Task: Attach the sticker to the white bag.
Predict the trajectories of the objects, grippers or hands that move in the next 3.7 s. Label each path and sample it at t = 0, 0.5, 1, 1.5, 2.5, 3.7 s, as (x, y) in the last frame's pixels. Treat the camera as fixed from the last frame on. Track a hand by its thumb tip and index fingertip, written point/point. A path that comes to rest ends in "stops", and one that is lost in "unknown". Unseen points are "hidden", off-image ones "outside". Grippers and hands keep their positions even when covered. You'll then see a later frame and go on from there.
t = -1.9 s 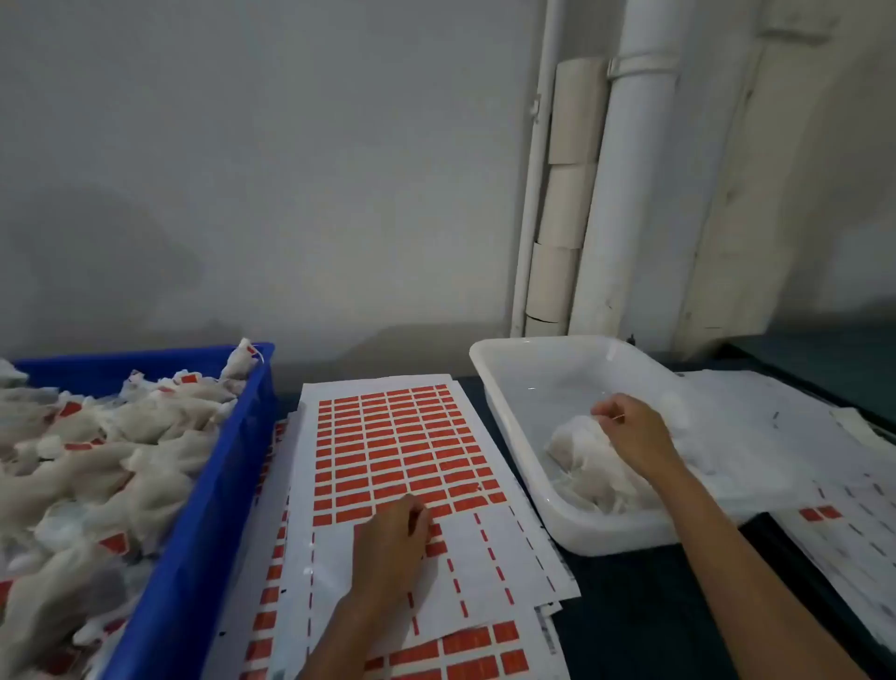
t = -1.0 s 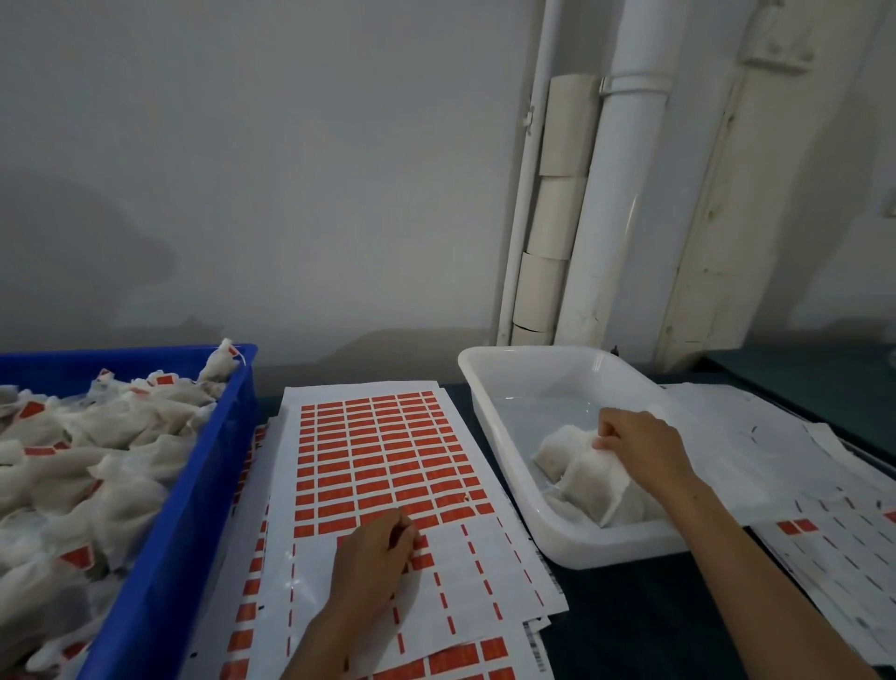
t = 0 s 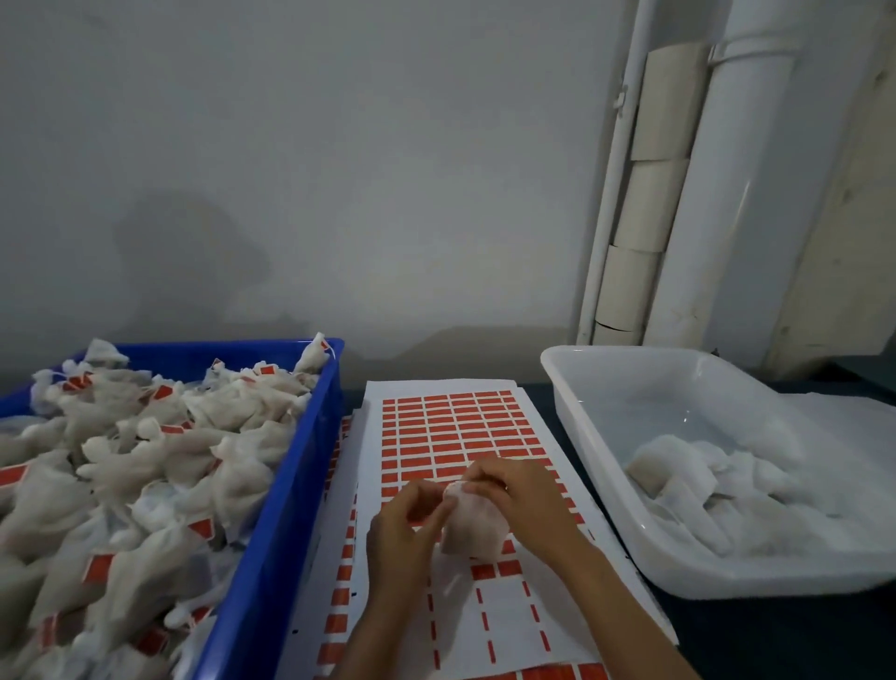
white drawstring bag: (473, 522) (450, 513) (470, 527) (465, 534) (457, 547) (449, 544)
left hand: (455, 512)/(448, 514) (434, 493)/(435, 498) (471, 501)/(469, 495) (467, 513)/(453, 506) (466, 507)/(466, 502) (455, 506)/(455, 508)
right hand: (462, 478)/(457, 479) (434, 540)/(430, 491) (476, 500)/(475, 497) (484, 498)/(483, 503) (470, 515)/(473, 520) (506, 490)/(499, 476)

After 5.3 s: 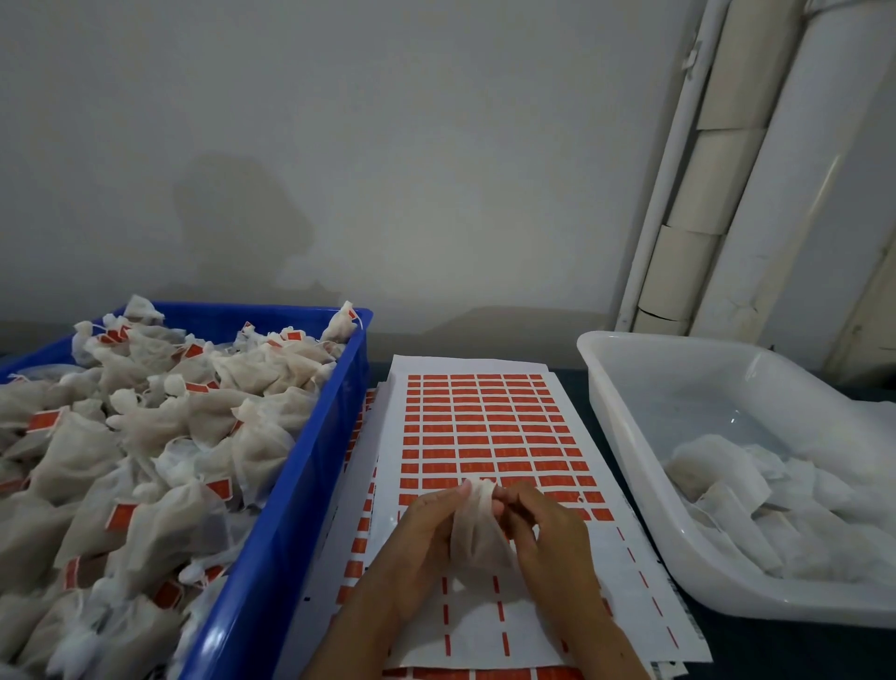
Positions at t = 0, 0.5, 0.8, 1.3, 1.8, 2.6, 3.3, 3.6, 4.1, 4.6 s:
left hand: (477, 489)/(496, 499) (485, 490)/(489, 480) (469, 483)/(480, 488) (469, 495)/(478, 483) (477, 500)/(475, 495) (489, 498)/(478, 489) (493, 501)/(478, 487) (498, 503)/(482, 481) (482, 499)/(471, 484) (488, 504)/(478, 486)
right hand: (501, 497)/(485, 499) (494, 507)/(477, 511) (471, 526)/(465, 490) (475, 515)/(473, 510) (480, 516)/(479, 506) (489, 506)/(485, 500) (509, 481)/(497, 468) (489, 500)/(477, 484) (485, 506)/(477, 502) (487, 506)/(480, 496)

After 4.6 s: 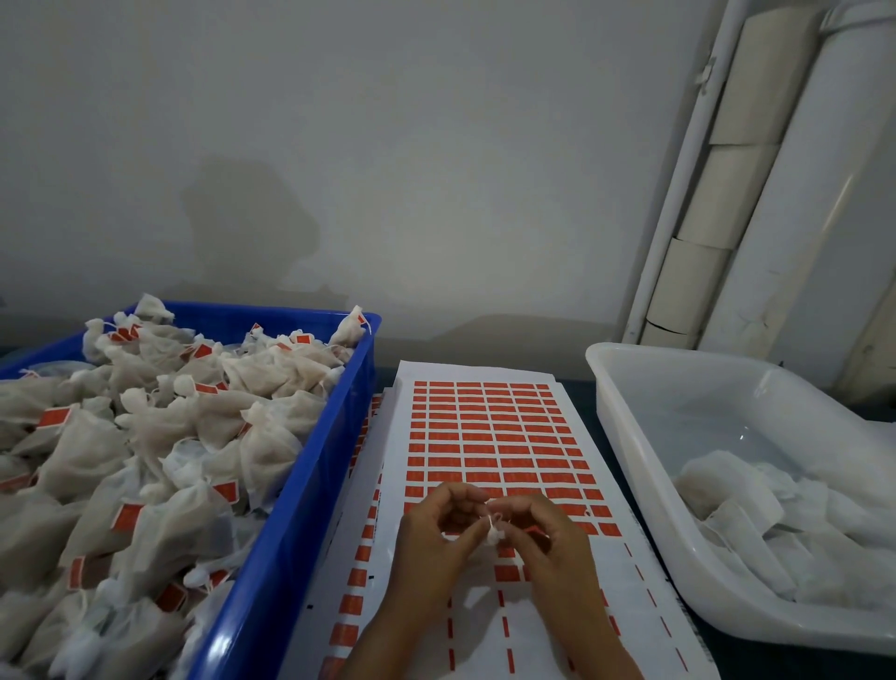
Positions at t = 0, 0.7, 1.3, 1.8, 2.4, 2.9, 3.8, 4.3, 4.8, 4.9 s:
white drawstring bag: (484, 550) (487, 548) (485, 548) (488, 547) (487, 548) (492, 550) (479, 554) (473, 559) (402, 555) (373, 513)
left hand: (495, 515)/(486, 496) (492, 515)/(495, 514) (503, 520)/(494, 517) (483, 509)/(482, 504) (490, 514)/(489, 510) (508, 526)/(499, 507) (487, 514)/(482, 521) (481, 513)/(481, 530) (389, 486)/(404, 508) (353, 491)/(386, 509)
right hand: (494, 518)/(488, 508) (509, 511)/(507, 518) (518, 509)/(512, 515) (518, 506)/(515, 514) (501, 512)/(494, 518) (506, 514)/(504, 519) (515, 514)/(519, 527) (515, 506)/(511, 522) (490, 541)/(494, 530) (485, 552)/(496, 530)

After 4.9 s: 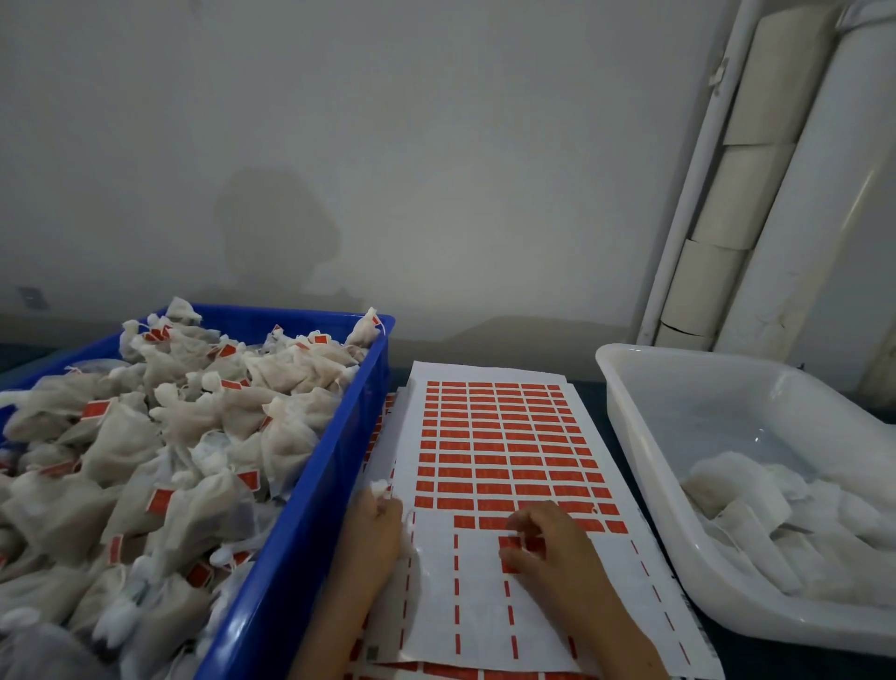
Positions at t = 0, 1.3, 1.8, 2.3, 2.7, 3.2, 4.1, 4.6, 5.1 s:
white drawstring bag: (385, 505) hidden hidden (384, 482) (383, 481) (392, 483) (392, 484) (395, 482) hidden

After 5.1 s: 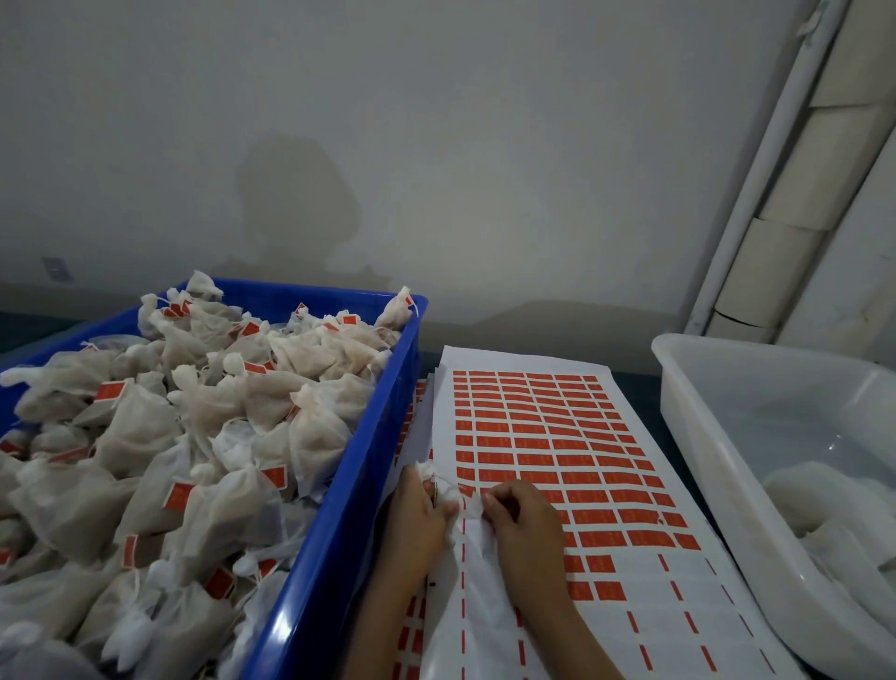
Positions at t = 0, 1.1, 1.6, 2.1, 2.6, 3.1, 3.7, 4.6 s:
white drawstring bag: hidden (473, 523) (484, 539) (497, 544) stops
red sticker: (472, 491) (501, 492) (537, 478) (587, 442) (583, 451) (527, 486) stops
right hand: (485, 491)/(482, 497) (530, 485)/(512, 489) (536, 480)/(540, 467) (542, 480)/(595, 434) (576, 472)/(600, 439) (529, 486)/(553, 458) (532, 491)/(552, 473) (528, 493)/(551, 470)

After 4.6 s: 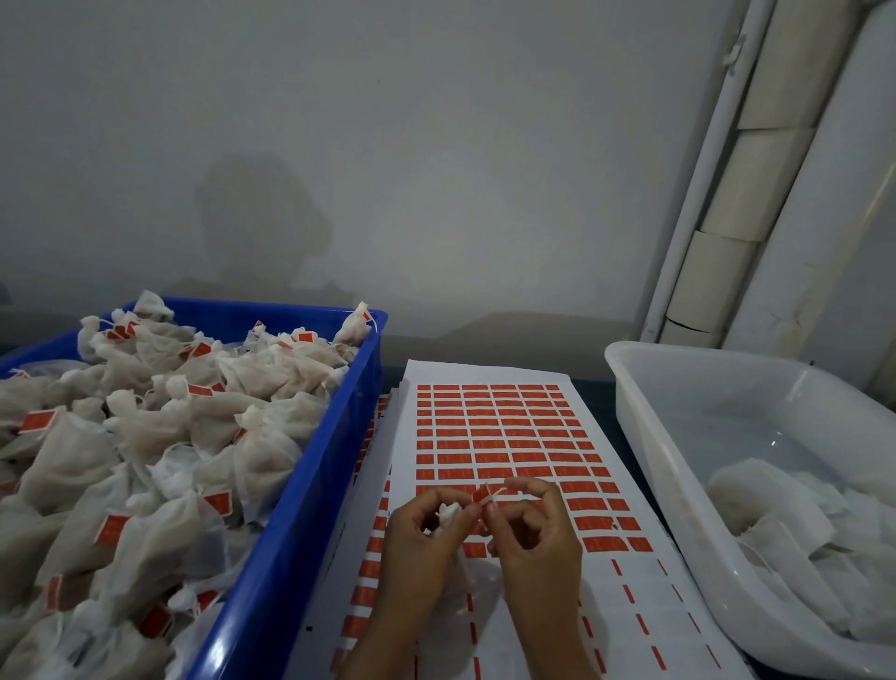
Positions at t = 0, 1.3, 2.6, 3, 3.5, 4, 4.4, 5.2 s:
white drawstring bag: (454, 558) (449, 559) (449, 564) (447, 573) (443, 573) (448, 579) (449, 580) (459, 579)
red sticker: (483, 501) (482, 511) (480, 518) (481, 519) (471, 512) (484, 515) stops
right hand: (482, 504)/(504, 480) (497, 497)/(492, 506) unknown

